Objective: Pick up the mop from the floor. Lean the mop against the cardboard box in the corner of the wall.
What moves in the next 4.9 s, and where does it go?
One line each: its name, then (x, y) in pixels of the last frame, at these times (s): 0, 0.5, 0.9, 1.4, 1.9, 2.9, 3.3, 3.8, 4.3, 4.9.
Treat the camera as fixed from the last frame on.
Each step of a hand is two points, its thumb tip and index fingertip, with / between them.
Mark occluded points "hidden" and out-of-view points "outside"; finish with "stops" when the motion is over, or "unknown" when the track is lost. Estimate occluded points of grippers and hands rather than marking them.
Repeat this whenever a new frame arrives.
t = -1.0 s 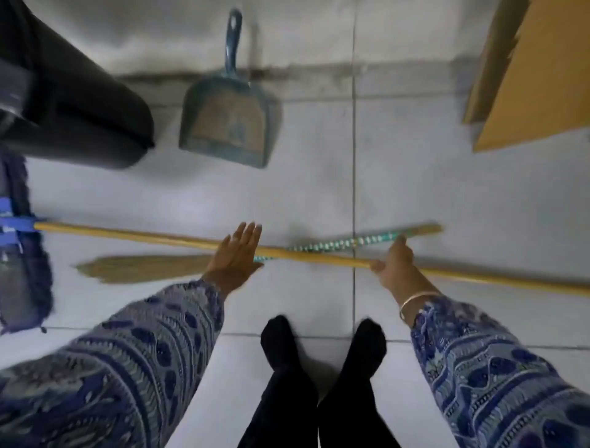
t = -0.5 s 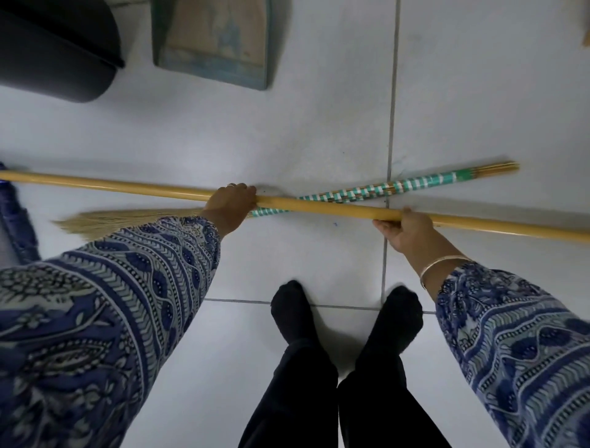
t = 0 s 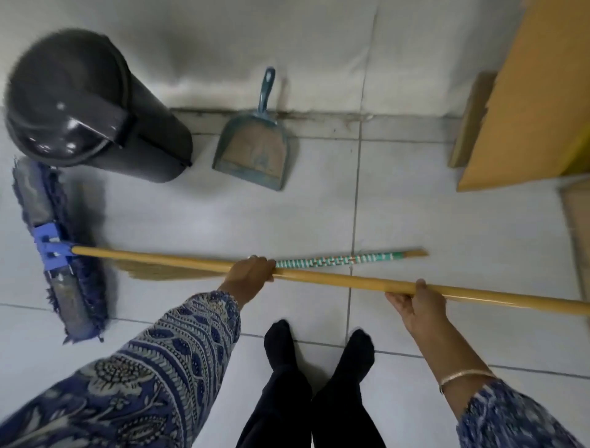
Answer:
blue flat mop with yellow handle: (332, 279) (462, 132) hidden hidden hidden hidden hidden hidden hidden hidden
left hand: (272, 272)/(269, 268) (244, 347)/(227, 414) unknown

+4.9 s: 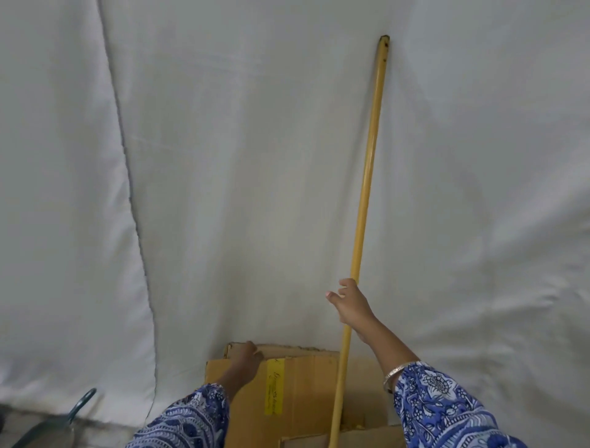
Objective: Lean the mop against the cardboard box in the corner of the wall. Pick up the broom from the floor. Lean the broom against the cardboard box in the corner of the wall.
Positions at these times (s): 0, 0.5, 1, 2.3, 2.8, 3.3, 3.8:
blue flat mop with yellow handle: (355, 270) (355, 331) stops
left hand: (259, 351)/(259, 358) (62, 400)/(60, 401) outside outside outside outside outside
right hand: (328, 291)/(339, 282) (152, 343)/(173, 335) (30, 438)/(27, 441) outside (104, 437)/(109, 440) outside outside

